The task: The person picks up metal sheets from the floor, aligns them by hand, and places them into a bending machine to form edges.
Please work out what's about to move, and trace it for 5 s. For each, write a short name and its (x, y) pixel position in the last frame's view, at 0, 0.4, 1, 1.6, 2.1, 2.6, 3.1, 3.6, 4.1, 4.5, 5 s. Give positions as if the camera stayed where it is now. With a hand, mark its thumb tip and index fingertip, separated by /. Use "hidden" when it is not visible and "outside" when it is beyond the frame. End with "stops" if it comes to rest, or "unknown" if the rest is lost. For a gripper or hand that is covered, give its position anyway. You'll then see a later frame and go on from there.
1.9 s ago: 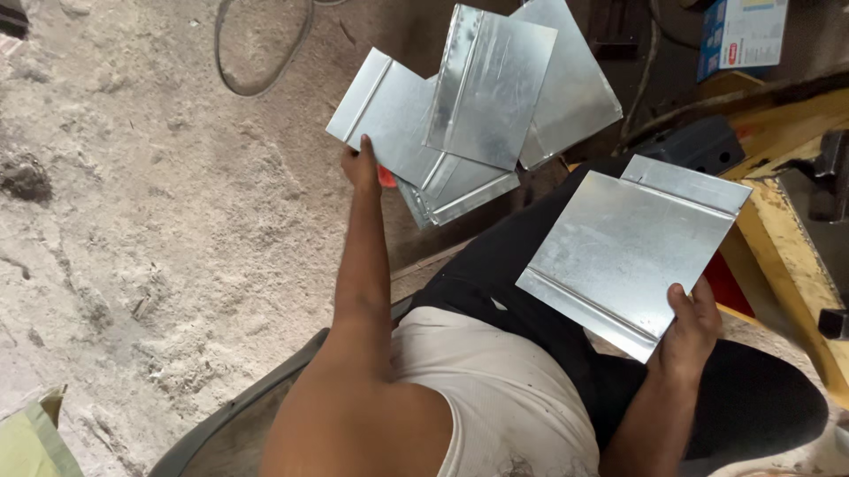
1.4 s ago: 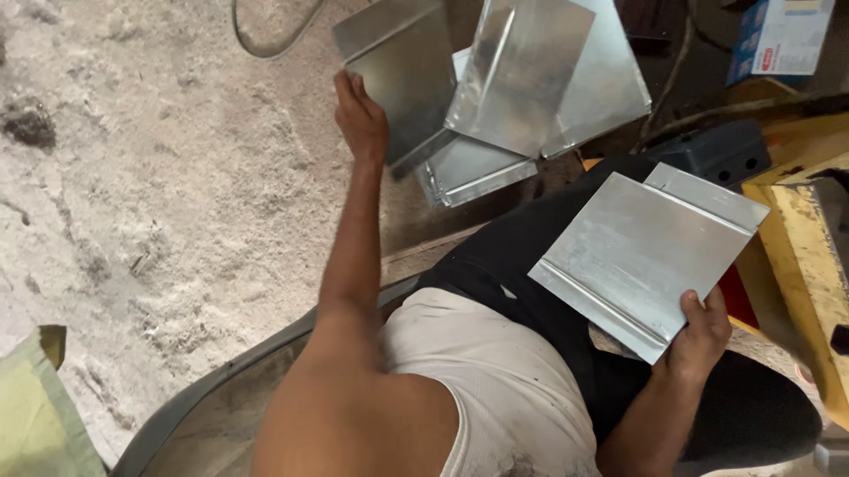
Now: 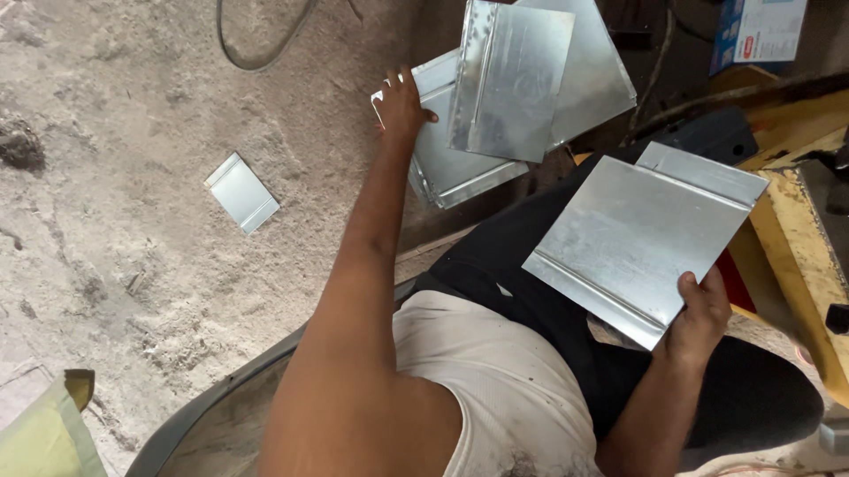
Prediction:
notched ridged metal sheet: (645, 244) (634, 240) (631, 244) (639, 236) (645, 234) (640, 226) (639, 224) (641, 224) (629, 220) (626, 218) (623, 216)
rectangular ridged metal sheet: (512, 82) (508, 90) (577, 57) stops
small ridged metal sheet: (444, 133) (444, 133) (444, 133) (457, 136) (325, 146) (317, 216) stops
double-ridged metal sheet: hidden hidden hidden hidden (454, 109) (454, 109) (454, 109) (463, 103) (438, 117) (436, 120) (423, 120)
left hand: (435, 124)/(403, 68) (451, 86)/(431, 80) (475, 98)/(441, 51) (403, 117)/(351, 104) (261, 144)/(253, 139) (406, 132)/(392, 130) (427, 128)/(403, 128) (423, 111)/(408, 105) (391, 128)/(389, 129) (386, 124)/(391, 129) (375, 113)/(374, 123)
right hand: (681, 271)/(692, 247) (671, 271)/(682, 249) (668, 272)/(683, 252) (675, 267)/(686, 247) (681, 265)/(688, 243) (676, 254)/(681, 235) (673, 254)/(680, 234) (677, 251)/(682, 229) (666, 247)/(672, 225) (664, 241)/(668, 220) (663, 240)/(669, 217)

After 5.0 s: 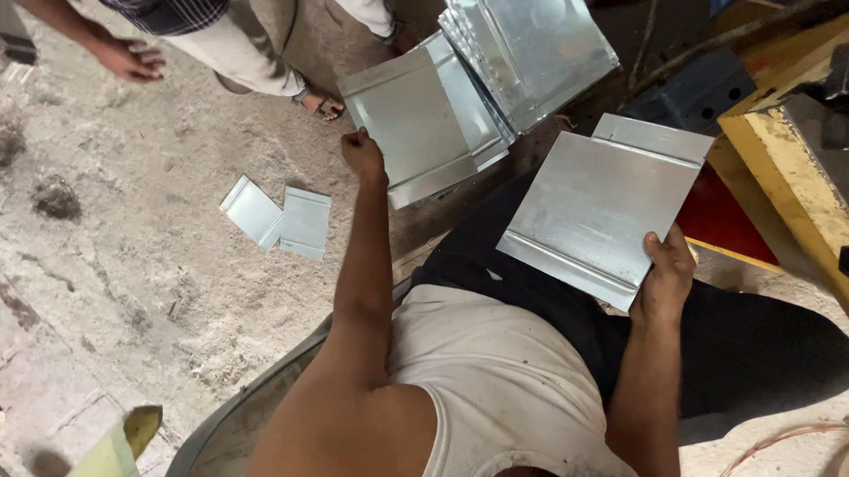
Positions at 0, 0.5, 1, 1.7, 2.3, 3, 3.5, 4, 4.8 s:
notched ridged metal sheet: (604, 212) (603, 222) (603, 221) (614, 224) (591, 217) (638, 225) (645, 230) (622, 233) (776, 268)
double-ridged metal sheet: (407, 129) (420, 129) (414, 123) (402, 122) (411, 146) (408, 139) stops
left hand: (362, 126)/(363, 136) (395, 136)/(343, 129) (376, 130)/(363, 129) (361, 128)/(344, 67) (399, 145)/(361, 102) (599, 166)/(606, 119) (585, 143)/(582, 96) (574, 131)/(572, 120) (656, 217)/(659, 219)
right hand: (645, 235)/(654, 209) (646, 245)/(652, 222) (644, 247)/(651, 221) (656, 247)/(663, 222) (651, 260)/(654, 234) (673, 276)/(685, 246) (682, 286)/(695, 253) (670, 288)/(678, 257) (801, 346)/(812, 324)

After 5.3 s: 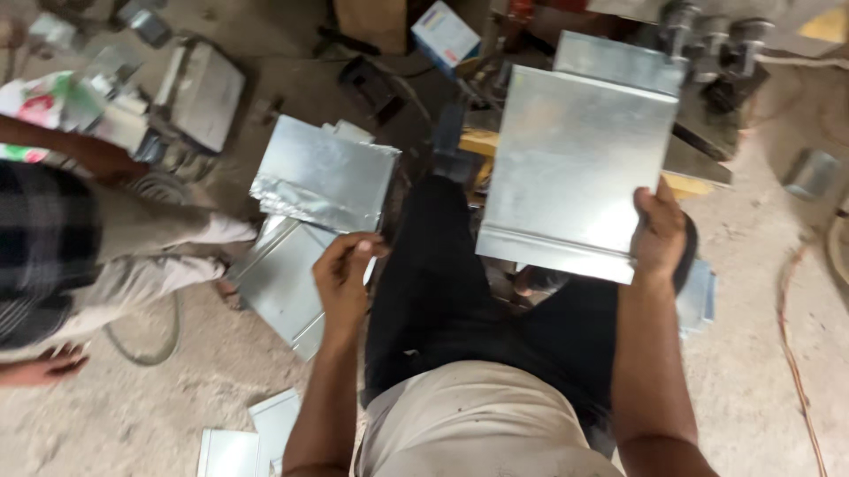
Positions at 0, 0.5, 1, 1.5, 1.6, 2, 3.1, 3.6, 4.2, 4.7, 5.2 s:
notched ridged metal sheet: (581, 159) (489, 183) (327, 248) (326, 262) (330, 257) (348, 240) (355, 222) (351, 240) (366, 253) (366, 266) (394, 236)
double-ridged metal sheet: (285, 285) (285, 285) (285, 285) (264, 275) (269, 277) (284, 272) hidden hidden hidden hidden hidden
left hand: (367, 244)/(375, 242) (337, 236)/(356, 229) (259, 278)/(296, 263) (272, 296)/(246, 304) (283, 305)/(248, 314) (288, 303)/(266, 309) (248, 341)/(262, 331) (293, 318)/(294, 316) (317, 289)/(328, 281) (341, 298)/(323, 292) (362, 266)/(339, 250)
right hand: (646, 197)/(643, 172) (540, 190)/(537, 164) (365, 230)/(357, 214) (352, 241)/(343, 229) (357, 240)/(350, 229) (372, 234)/(368, 222) (386, 222)/(386, 207) (395, 222)/(387, 222) (391, 228)/(384, 231) (401, 244)/(394, 240) (433, 230)/(429, 221)

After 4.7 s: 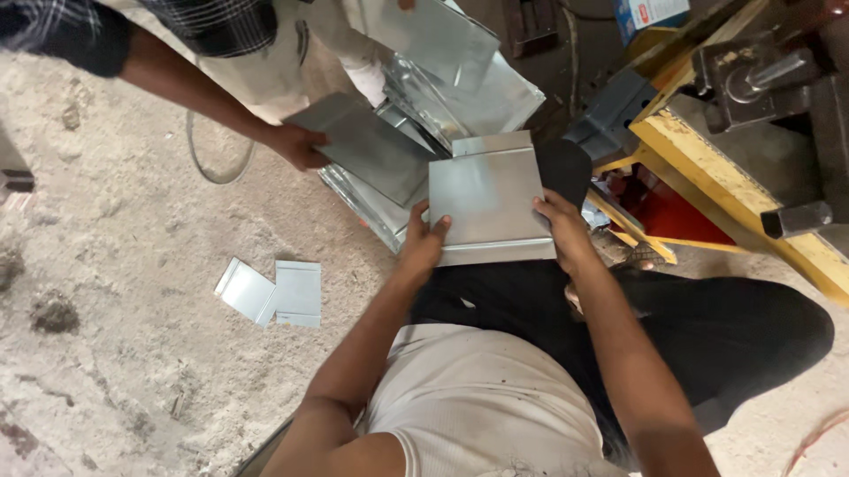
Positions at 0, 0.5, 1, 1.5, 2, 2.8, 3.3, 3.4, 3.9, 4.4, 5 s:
notched ridged metal sheet: (488, 201) (534, 189) (564, 205) (486, 190) (473, 77) hidden hidden hidden hidden hidden hidden
left hand: (448, 216)/(432, 200) (489, 199)/(474, 171) (505, 219)/(502, 205) (452, 191)/(436, 166) (436, 60)/(418, 64) (497, 76)/(484, 62) (483, 214)/(485, 204) (433, 209)/(427, 195) (411, 205)/(391, 192) (406, 198)/(376, 191) (395, 165)/(374, 188)
right hand: (537, 200)/(528, 193) (576, 206)/(574, 195) (608, 205)/(611, 196) (587, 187)/(578, 178) (600, 198)/(588, 191) (608, 192)/(599, 185) (608, 198)/(597, 189) (610, 198)/(600, 190) (610, 198)/(600, 191) (604, 196)/(594, 189) (590, 197)/(581, 191)

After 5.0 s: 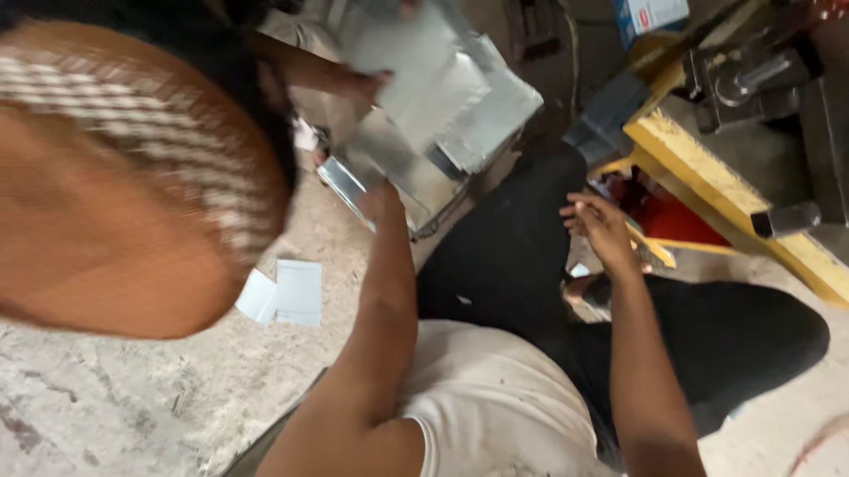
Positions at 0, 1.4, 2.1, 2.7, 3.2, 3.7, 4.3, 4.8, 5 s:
metal sheet with black printed mark: (395, 170) outside outside outside outside outside outside outside outside
left hand: (387, 180)/(367, 203) (786, 319)/(822, 266) (768, 322)/(846, 339) (672, 416)/(760, 410) (694, 291)/(688, 262) (818, 274)/(780, 229) (828, 265)/(815, 232) (709, 256)/(708, 241) (712, 314)/(714, 271)
right hand: (579, 210)/(571, 203) (734, 422)/(742, 401) (791, 372)/(799, 353) (735, 406)/(729, 377) outside/(812, 374) outside outside outside outside

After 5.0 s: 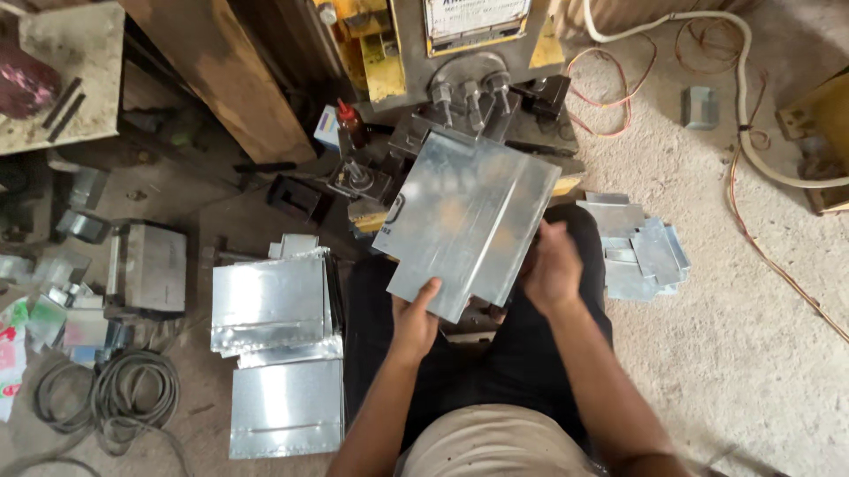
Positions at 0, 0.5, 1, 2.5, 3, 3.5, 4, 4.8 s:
metal sheet with black printed mark: (467, 221) (474, 200) (482, 249) (516, 192) hidden hidden hidden hidden
left hand: (436, 280)/(423, 254) (438, 242)/(435, 226) (359, 270)/(401, 238) (473, 201)/(461, 189) (359, 312)/(372, 310) (306, 417)/(290, 443) (309, 396)/(275, 432) (292, 424)/(290, 443)
right hand: (550, 220)/(540, 224) (508, 205)/(507, 196) (523, 252)/(518, 231) (570, 206)/(557, 191) (596, 246)/(581, 235) (609, 221)/(583, 218) (533, 235)/(518, 236) (498, 246)/(485, 247)

